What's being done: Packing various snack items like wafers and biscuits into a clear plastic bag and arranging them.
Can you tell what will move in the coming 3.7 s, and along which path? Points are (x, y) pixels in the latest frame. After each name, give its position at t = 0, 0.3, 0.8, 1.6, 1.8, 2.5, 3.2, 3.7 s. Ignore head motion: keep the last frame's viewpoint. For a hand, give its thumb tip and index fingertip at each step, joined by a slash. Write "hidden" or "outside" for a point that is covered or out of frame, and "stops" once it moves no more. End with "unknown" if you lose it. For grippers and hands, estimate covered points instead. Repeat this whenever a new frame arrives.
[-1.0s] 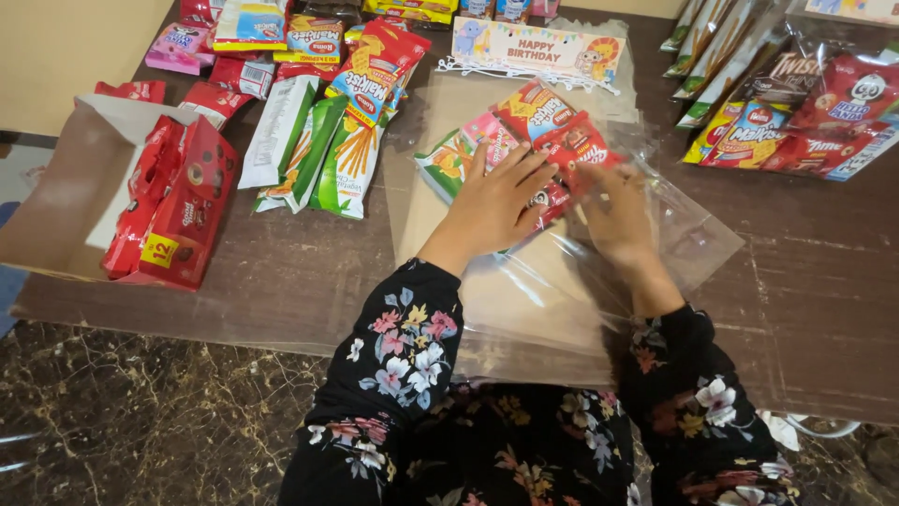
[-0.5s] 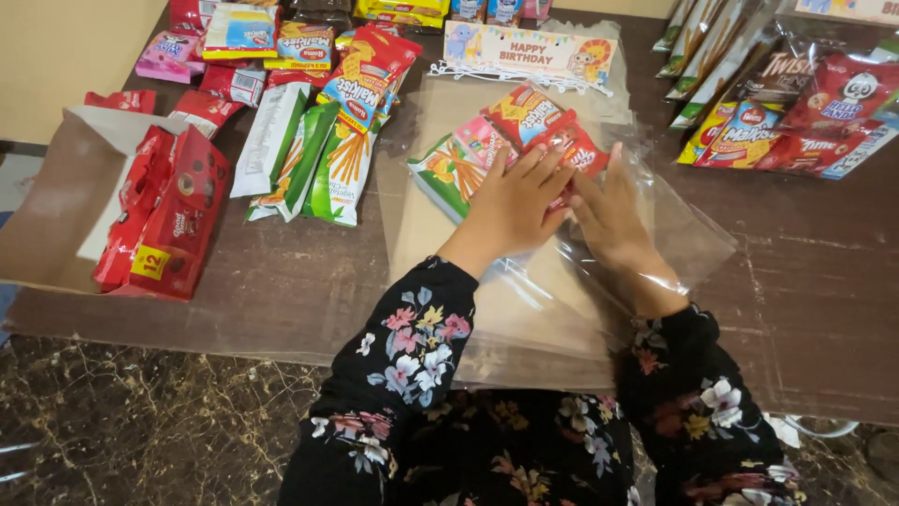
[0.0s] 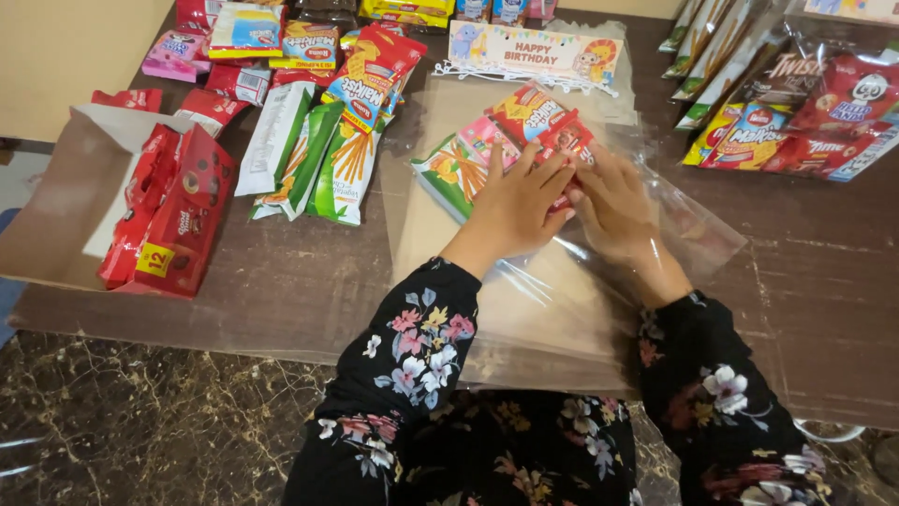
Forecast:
clear plastic bag filled with snacks: (569, 214) (569, 215) (569, 215) (565, 217) (562, 217) (558, 222) (522, 249) (523, 246)
red Good Time cookie packet: (570, 148) (571, 151) (569, 150) (577, 161) (576, 164) (578, 173) (556, 219) (558, 219)
left hand: (571, 213)/(569, 171) (571, 213)/(568, 172) (568, 216)/(568, 177) (582, 271)/(597, 216) (588, 297)/(603, 246) (541, 337)/(565, 333) (398, 309)/(432, 291) (468, 262)/(487, 233)
right hand: (568, 193)/(569, 160) (571, 195)/(591, 148) (569, 193)/(589, 147) (768, 273)/(752, 260) (742, 247)/(731, 241) (707, 257)/(705, 248) (655, 338)/(641, 325) (621, 285)/(611, 271)

